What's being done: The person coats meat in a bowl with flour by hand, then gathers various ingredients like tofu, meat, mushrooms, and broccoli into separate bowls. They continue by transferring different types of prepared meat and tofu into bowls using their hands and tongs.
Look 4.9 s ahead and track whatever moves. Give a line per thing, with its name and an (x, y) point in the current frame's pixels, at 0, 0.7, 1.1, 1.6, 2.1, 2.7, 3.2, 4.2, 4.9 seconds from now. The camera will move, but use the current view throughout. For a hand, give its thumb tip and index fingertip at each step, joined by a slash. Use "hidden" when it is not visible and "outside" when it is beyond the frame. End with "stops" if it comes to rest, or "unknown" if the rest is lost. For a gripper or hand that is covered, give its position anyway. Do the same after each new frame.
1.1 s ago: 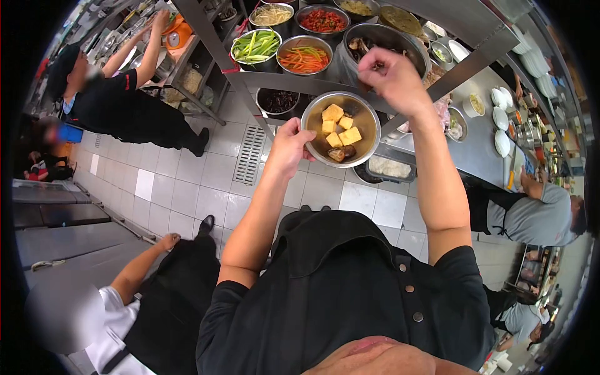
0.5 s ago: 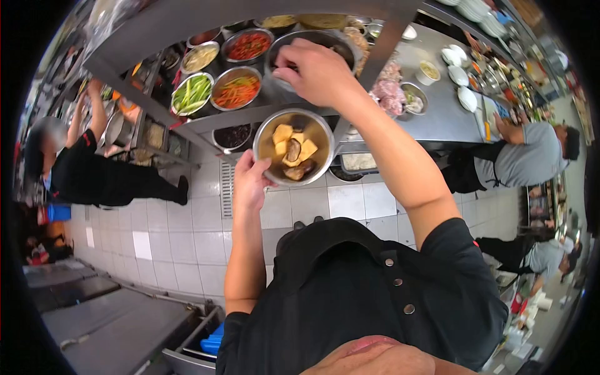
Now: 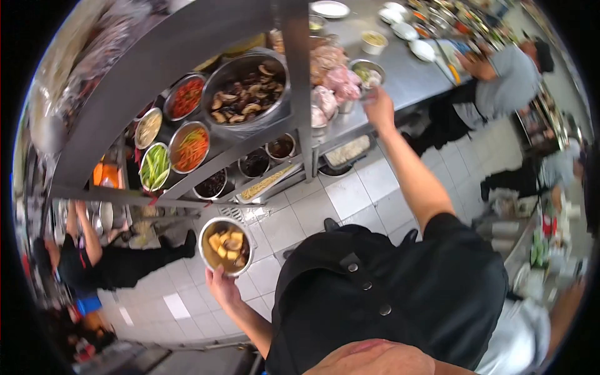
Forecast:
small steel bowl of tofu and mushrooms: (226, 247) (187, 316) (163, 324) (148, 347) (113, 333) (85, 303) (69, 266) (76, 191) (81, 191)
brown mushroom slices: (217, 269) (190, 316) (165, 323) (149, 346) (114, 333) (86, 304) (71, 268) hidden hidden
left hand: (220, 263)/(214, 255) (187, 325)/(187, 325) (164, 332)/(164, 331) (166, 369)/(170, 368) (135, 355)/(137, 354) (145, 353)/(146, 355) (105, 320)/(106, 321) (85, 288)/(86, 288) (89, 291)/(91, 291)
right hand: (370, 99)/(370, 87) (254, 253)/(253, 248) (160, 313)/(162, 311) (144, 338)/(145, 338) (113, 329)/(113, 329) (86, 301)/(87, 301) (72, 269)/(72, 267) (75, 194)/(77, 190) (81, 195)/(81, 191)

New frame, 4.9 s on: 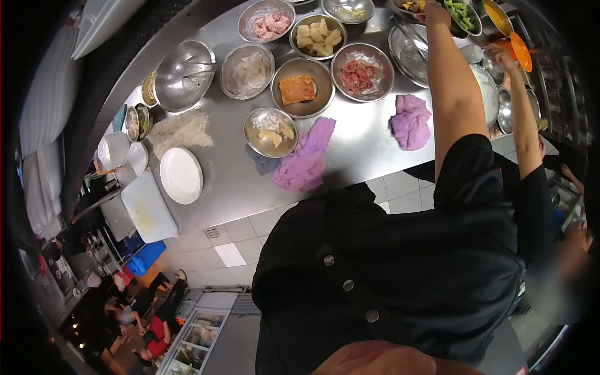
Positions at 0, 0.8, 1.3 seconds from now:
left hand: (266, 265)/(264, 264) (268, 263)/(269, 263) (264, 277)/(262, 277)
right hand: (424, 17)/(427, 10) (374, 31)/(370, 29) outside

